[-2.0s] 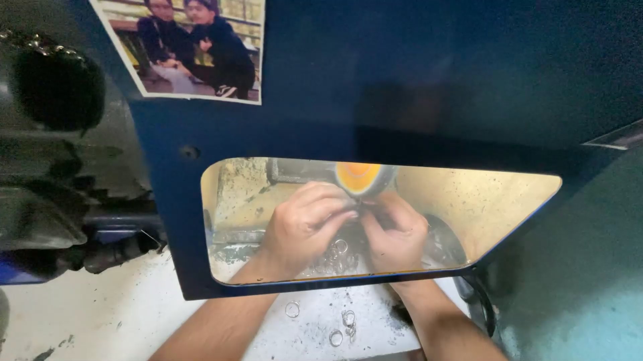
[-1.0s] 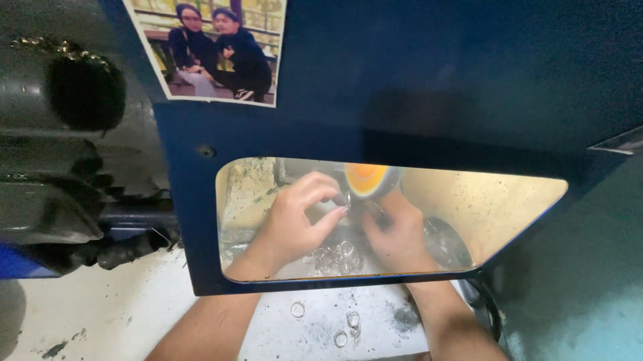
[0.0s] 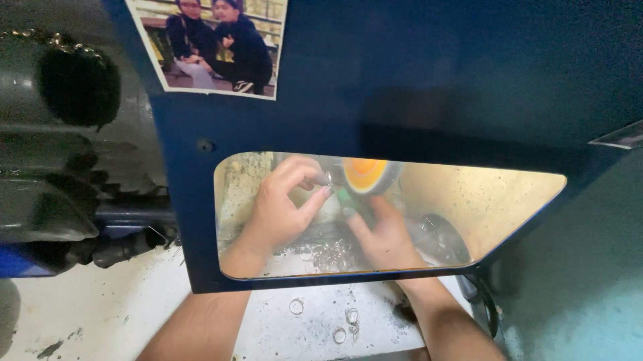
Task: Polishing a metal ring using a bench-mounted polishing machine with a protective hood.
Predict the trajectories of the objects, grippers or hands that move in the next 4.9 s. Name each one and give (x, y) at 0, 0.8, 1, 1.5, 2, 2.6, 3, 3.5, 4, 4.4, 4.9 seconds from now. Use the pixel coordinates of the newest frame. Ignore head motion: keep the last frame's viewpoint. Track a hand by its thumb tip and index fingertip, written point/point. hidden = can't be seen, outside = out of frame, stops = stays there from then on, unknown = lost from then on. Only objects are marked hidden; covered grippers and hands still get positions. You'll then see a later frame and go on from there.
silver ring: (329, 179) (335, 188) (339, 195) (362, 206) (360, 201) (360, 202) (372, 205) (370, 205) (367, 204) (370, 212) (355, 208)
green polishing compound bar: (345, 199) (344, 212) hidden hidden hidden hidden hidden hidden hidden hidden hidden
left hand: (331, 189)/(328, 184) (334, 197)/(332, 192) (338, 203)/(334, 198) (356, 213)/(353, 215) (355, 207)/(349, 210) (356, 205)/(349, 211) (366, 209)/(359, 215) (365, 213)/(358, 217) (361, 212)/(357, 214) (366, 221)/(357, 218) (349, 211)/(338, 210)
right hand: (340, 210)/(353, 202) (333, 219)/(342, 198) (349, 212)/(353, 196) (364, 214)/(366, 207) (363, 203)/(369, 197) (359, 205)/(365, 197) (371, 207)/(380, 201) (367, 217)/(375, 210) (365, 213)/(372, 205) (367, 220)/(377, 216) (357, 218)/(354, 203)

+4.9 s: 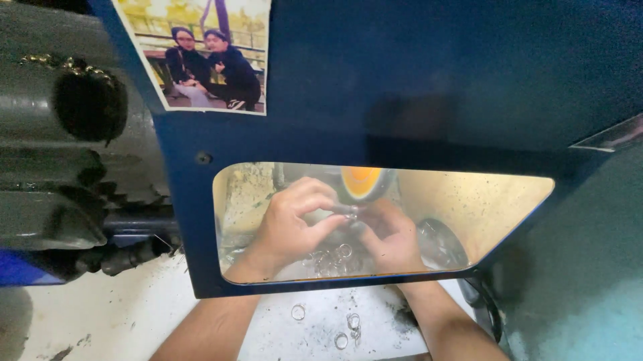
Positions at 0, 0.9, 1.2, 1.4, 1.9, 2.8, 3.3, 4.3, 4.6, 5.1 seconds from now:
silver ring: (354, 214) (351, 202) (351, 207) (353, 212) (346, 199) (352, 201) (351, 212) (348, 198) (350, 198) hidden
left hand: (348, 216)/(336, 216) (348, 202)/(347, 201) (345, 208)/(345, 206) (344, 209)/(340, 206) (344, 199)/(346, 200) (351, 203)/(355, 208) (347, 209)/(344, 206) (345, 201)/(345, 203) (346, 201)/(346, 201) (336, 202)/(333, 196)
right hand: (356, 223)/(353, 208) (351, 201)/(347, 202) (351, 207)/(348, 209) (358, 214)/(356, 206) (344, 205)/(344, 201) (354, 209)/(355, 202) (355, 217)/(357, 211) (349, 204)/(348, 206) (348, 209)/(351, 205) (348, 246)/(342, 243)

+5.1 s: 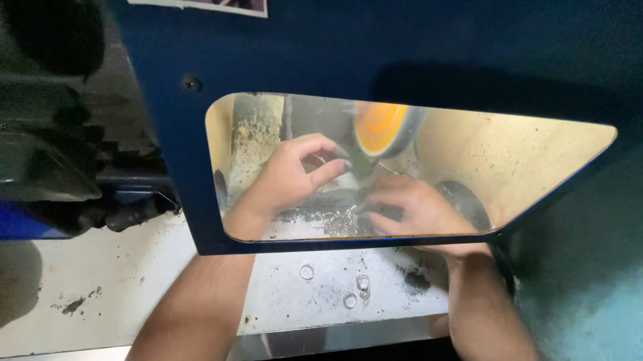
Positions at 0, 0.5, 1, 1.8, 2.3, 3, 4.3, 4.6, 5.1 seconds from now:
silver ring: (306, 272) (306, 272) (302, 271) (363, 165) (359, 156) (362, 163) (349, 148) (353, 149) (355, 156)
thin metal pin: (320, 158) (320, 158) (321, 156) (335, 164) (336, 164) (336, 164) (324, 160) (327, 160) hidden
left hand: (349, 162)/(345, 156) (350, 158)/(347, 156) (350, 157)/(349, 157) (360, 169)/(358, 163) (355, 152)/(359, 160) (359, 166)/(358, 156) (352, 155)/(350, 147) (357, 157)/(355, 145) (358, 159)/(362, 157)
right hand: (361, 209)/(354, 206) (365, 196)/(357, 196) (307, 271)/(310, 267) (371, 171)/(370, 159) (360, 168)/(357, 170) (362, 176)/(366, 170) unknown

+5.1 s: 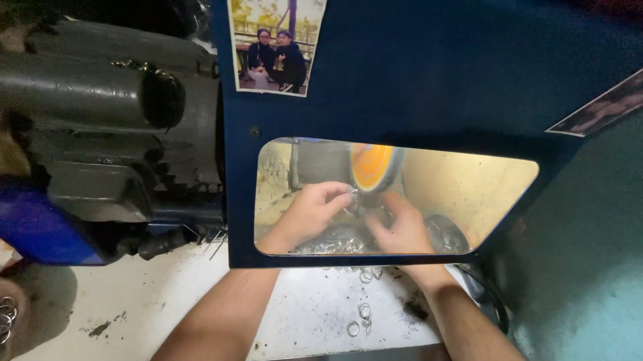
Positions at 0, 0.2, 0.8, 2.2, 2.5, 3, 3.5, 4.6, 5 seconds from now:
silver ring: (354, 193) (353, 188) (357, 191) (358, 198) (362, 201) (364, 197) (365, 206) (359, 199) (360, 198)
left hand: (357, 194)/(360, 194) (354, 188)/(360, 189) (357, 191)/(366, 195) (364, 205)/(361, 198) (360, 206)/(363, 207) (367, 198)/(368, 201) (364, 210)/(365, 213) (361, 200)/(362, 201) (364, 202)/(367, 203)
right hand: (363, 211)/(367, 198) (355, 196)/(355, 191) (362, 196)/(364, 191) (362, 205)/(361, 198) (366, 204)/(357, 193) (366, 196)/(356, 193) (368, 207)/(363, 196) (360, 206)/(358, 198) (366, 205)/(367, 198)

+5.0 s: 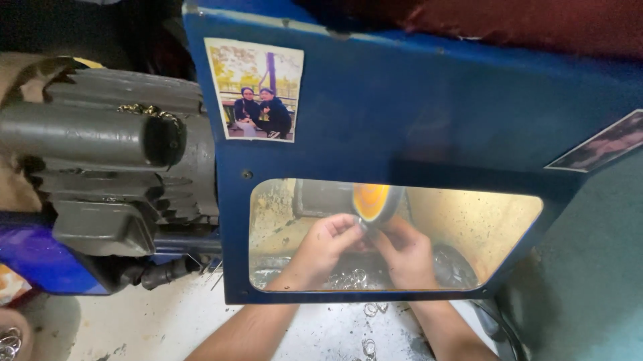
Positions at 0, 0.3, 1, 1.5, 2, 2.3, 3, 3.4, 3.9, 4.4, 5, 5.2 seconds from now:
silver ring: (363, 224) (361, 224) (365, 231) (360, 220) (372, 245) (369, 242) (366, 225) (357, 218) (360, 219) (368, 244) stops
left hand: (366, 227)/(370, 228) (366, 227)/(370, 226) (368, 236)/(367, 236) (362, 223)/(367, 224) (379, 256)/(372, 251) (377, 257)/(369, 249) (364, 228)/(367, 232) (360, 223)/(363, 226) (362, 223)/(361, 228) (365, 249)/(362, 252) stops
right hand: (368, 230)/(370, 223) (366, 231)/(365, 228) (365, 243)/(364, 233) (362, 225)/(359, 225) (371, 254)/(370, 245) (371, 247)/(368, 243) (364, 236)/(362, 231) (360, 226)/(356, 224) (361, 227)/(360, 230) (371, 249)/(381, 244) (371, 253)/(373, 239) (370, 255)/(375, 246)

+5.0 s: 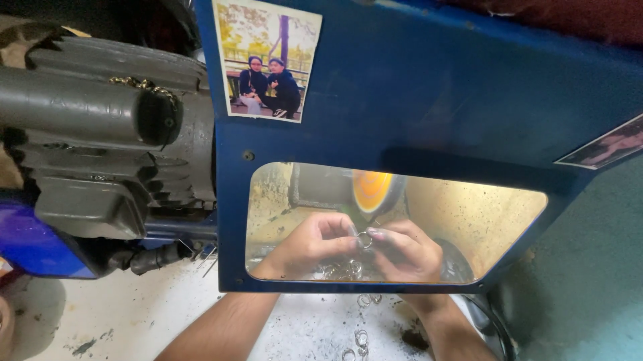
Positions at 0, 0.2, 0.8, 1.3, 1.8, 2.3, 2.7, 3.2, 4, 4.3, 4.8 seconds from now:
silver ring: (365, 239) (364, 239) (363, 239) (362, 231) (366, 221) (359, 213) (370, 243) (367, 245) (360, 235) (347, 222) (340, 208)
left hand: (361, 243)/(356, 246) (362, 243)/(356, 247) (362, 243)/(358, 247) (363, 243)/(361, 243) (373, 224)/(374, 226) (367, 217)/(371, 221) (374, 252)/(370, 248) (365, 256)/(367, 254) (360, 237)/(367, 240) (348, 224)/(350, 236) (347, 221)/(342, 193)
right hand: (368, 247)/(371, 232) (367, 248)/(373, 239) (365, 247)/(371, 237) (360, 236)/(359, 245) (367, 229)/(364, 230) (362, 220)/(364, 221) (369, 256)/(373, 245) (363, 256)/(368, 240) (364, 239)/(355, 214) (366, 247)/(358, 214) (359, 243)/(362, 208)

